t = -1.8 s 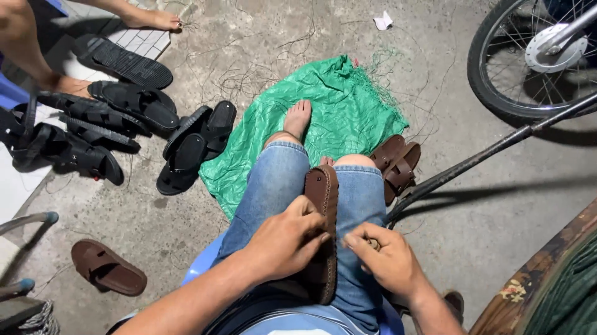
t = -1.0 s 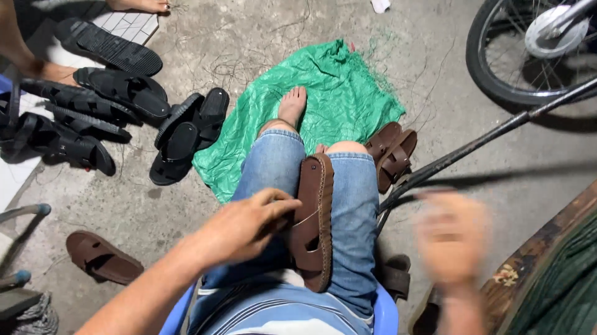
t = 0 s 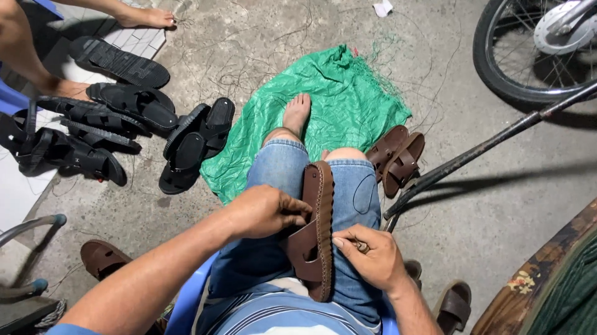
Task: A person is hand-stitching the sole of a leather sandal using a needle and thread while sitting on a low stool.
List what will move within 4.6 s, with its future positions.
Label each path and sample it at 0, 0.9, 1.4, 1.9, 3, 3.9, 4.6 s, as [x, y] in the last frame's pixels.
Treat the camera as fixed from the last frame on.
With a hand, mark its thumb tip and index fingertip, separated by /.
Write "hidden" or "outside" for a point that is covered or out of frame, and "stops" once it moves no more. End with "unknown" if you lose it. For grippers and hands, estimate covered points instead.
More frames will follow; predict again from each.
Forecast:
wooden-handled stitching awl: [360, 246] [345, 238] [342, 236] [337, 239] [340, 244] [369, 249] [570, 249]
thin stitching thread: [362, 195] [314, 232] [313, 227] [312, 229] [328, 235] [340, 235] [399, 239]
left hand: [304, 223]/[312, 213] [310, 244]/[313, 211] [311, 244]/[299, 244] [305, 246]/[303, 237] [291, 239]/[333, 229] [335, 239]/[333, 229] [300, 246]/[317, 229]
right hand: [336, 242]/[335, 238] [354, 251]/[330, 231] [351, 253]/[328, 230] [338, 256]/[327, 233] [345, 260]/[328, 236] [347, 247]/[341, 231] outside/[596, 233]

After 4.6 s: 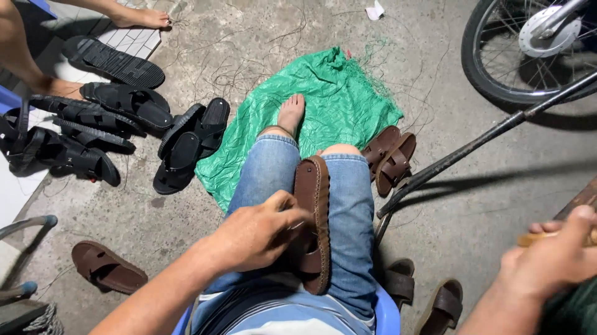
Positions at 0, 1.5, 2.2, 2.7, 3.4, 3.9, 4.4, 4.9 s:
wooden-handled stitching awl: [552, 239] [369, 232] [339, 223] [336, 223] [332, 226] [315, 226] [330, 228] [331, 228]
thin stitching thread: [392, 233] [269, 221] [306, 218] [307, 218] [310, 221] [302, 224] [290, 234] [306, 225]
left hand: [296, 236]/[312, 220] [228, 186]/[225, 181] [308, 237]/[295, 229] [308, 232]/[300, 228] [301, 248]/[314, 232] [301, 254]/[306, 233] [260, 232]/[257, 231] [296, 216]/[303, 202]
right hand: [584, 218]/[576, 223] [364, 245]/[347, 219] [354, 234]/[325, 219] [347, 236]/[323, 219] [345, 241]/[325, 223] [315, 239]/[314, 225] [354, 250]/[326, 222] [339, 244]/[324, 221]

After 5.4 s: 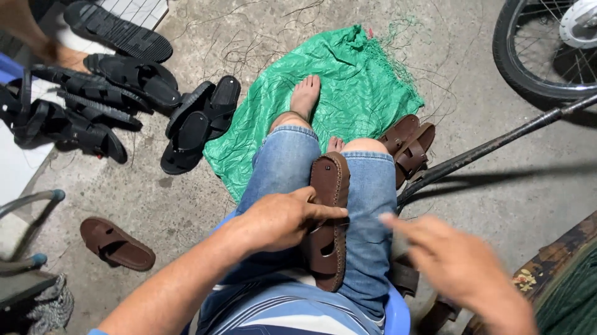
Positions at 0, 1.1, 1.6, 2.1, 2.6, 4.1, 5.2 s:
brown leather sandal: [327, 223] [329, 229] [332, 226] [328, 227] [326, 226] [331, 226] [332, 235]
wooden-handled stitching awl: [401, 230] [476, 247] [379, 245] [372, 240] [388, 224] [349, 231] [391, 241]
thin stitching thread: [359, 220] [381, 235] [348, 231] [347, 229] [300, 218] [331, 228] [358, 229]
left hand: [315, 231]/[347, 213] [321, 251]/[327, 243] [294, 222]/[293, 227] [310, 223]/[324, 206] [265, 186]/[265, 199] [330, 240]/[320, 232] [340, 227]/[351, 203]
right hand: [410, 243]/[379, 216] [489, 215]/[486, 211] [366, 238]/[360, 232] [353, 234]/[349, 226] [382, 239]/[373, 203] [344, 245]/[339, 225] [405, 264]/[377, 224]

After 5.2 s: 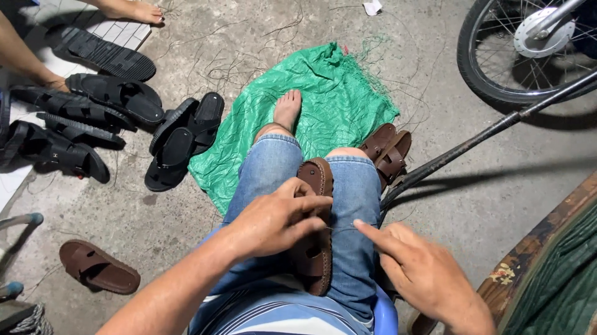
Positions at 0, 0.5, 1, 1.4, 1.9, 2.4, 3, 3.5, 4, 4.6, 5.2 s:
brown leather sandal: [314, 233] [316, 226] [312, 224] [311, 227] [310, 226] [308, 226] [311, 224] [308, 218] [301, 220] [306, 224] [309, 222]
wooden-handled stitching awl: [371, 236] [367, 234] [511, 222] [362, 232] [357, 236] [378, 235] [337, 225] [330, 226] [315, 225] [325, 226] [331, 229]
thin stitching thread: [340, 227] [335, 228] [386, 231] [332, 220] [324, 224] [266, 221] [305, 223] [315, 223] [302, 223] [291, 235] [314, 218]
left hand: [322, 225]/[332, 203] [319, 235]/[314, 228] [299, 239]/[306, 236] [297, 219]/[297, 226] [301, 219]/[312, 203] [216, 180]/[195, 190] [308, 237]/[306, 230] [320, 244]/[316, 232] [300, 244]/[304, 227] [255, 235]/[258, 230] [294, 235]/[333, 199]
right hand: [385, 257]/[357, 222] [348, 224]/[347, 243] [536, 183]/[532, 197] [343, 224]/[340, 218] [333, 232]/[331, 224] [383, 247]/[361, 226] [356, 237]/[325, 220] [338, 248]/[324, 221] [327, 239]/[312, 221] [351, 246]/[322, 222] [340, 251]/[324, 223]

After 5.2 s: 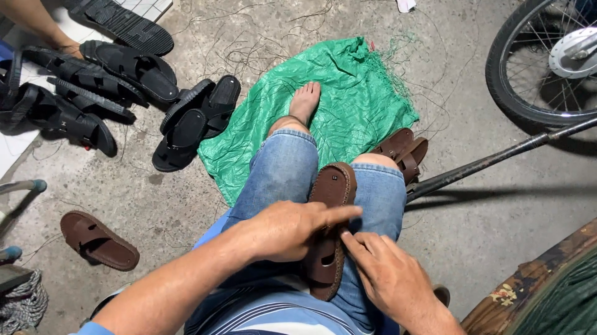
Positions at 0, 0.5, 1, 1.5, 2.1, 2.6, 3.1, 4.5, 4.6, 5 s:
brown leather sandal: [329, 231] [336, 233] [342, 239] [345, 239] [341, 242] [331, 238] [330, 240] [330, 234] stops
wooden-handled stitching awl: [350, 239] [395, 246] [391, 250] outside [380, 243] [377, 244] [398, 236] [356, 235] [356, 235] [349, 239]
thin stitching thread: [336, 228] [364, 229] [356, 238] [355, 237] [354, 236] [348, 234] [289, 226] [331, 231] [331, 231] [335, 239]
left hand: [314, 242]/[358, 211] [341, 244]/[355, 215] [335, 257]/[344, 246] [322, 257]/[340, 248] [309, 237]/[310, 238] [317, 235]/[323, 213] [242, 190]/[233, 197] [328, 245]/[327, 237] [328, 245]/[326, 237] [334, 250]/[333, 241]
right hand: [357, 263]/[344, 232] [408, 273]/[376, 230] [368, 245]/[368, 254] outside [365, 238]/[364, 232] [359, 237]/[358, 235] [396, 248]/[381, 222] [375, 250]/[343, 230] [374, 250]/[343, 230] [349, 254]/[340, 227]

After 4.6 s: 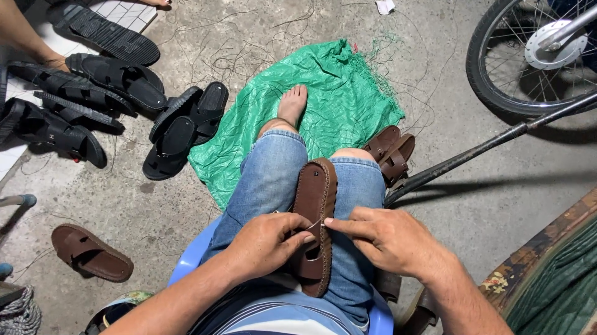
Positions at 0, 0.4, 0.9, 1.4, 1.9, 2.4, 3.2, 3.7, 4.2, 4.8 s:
wooden-handled stitching awl: [339, 226] [332, 231] [329, 226] [329, 229] [379, 234] [369, 237] [480, 226] [356, 229] [351, 238] [350, 234]
thin stitching thread: [314, 224] [318, 231] [298, 233] [308, 229] [343, 228] [336, 231] [379, 216] [325, 222] [321, 219] [314, 226]
left hand: [312, 237]/[311, 230] [317, 242]/[317, 234] [278, 236]/[278, 236] [304, 223]/[307, 212] [322, 232]/[335, 212] [325, 232]/[325, 228] [295, 235]/[305, 216] [281, 192]/[292, 200] [300, 212]/[311, 203] [313, 244]/[312, 221]
right hand: [357, 240]/[325, 222] [333, 245]/[324, 220] [338, 246]/[326, 222] [333, 246]/[325, 222] [389, 256]/[363, 221] [344, 230]/[344, 241] [470, 224]/[479, 206] [338, 227]/[334, 223] [332, 234]/[328, 224] [351, 248]/[333, 226]

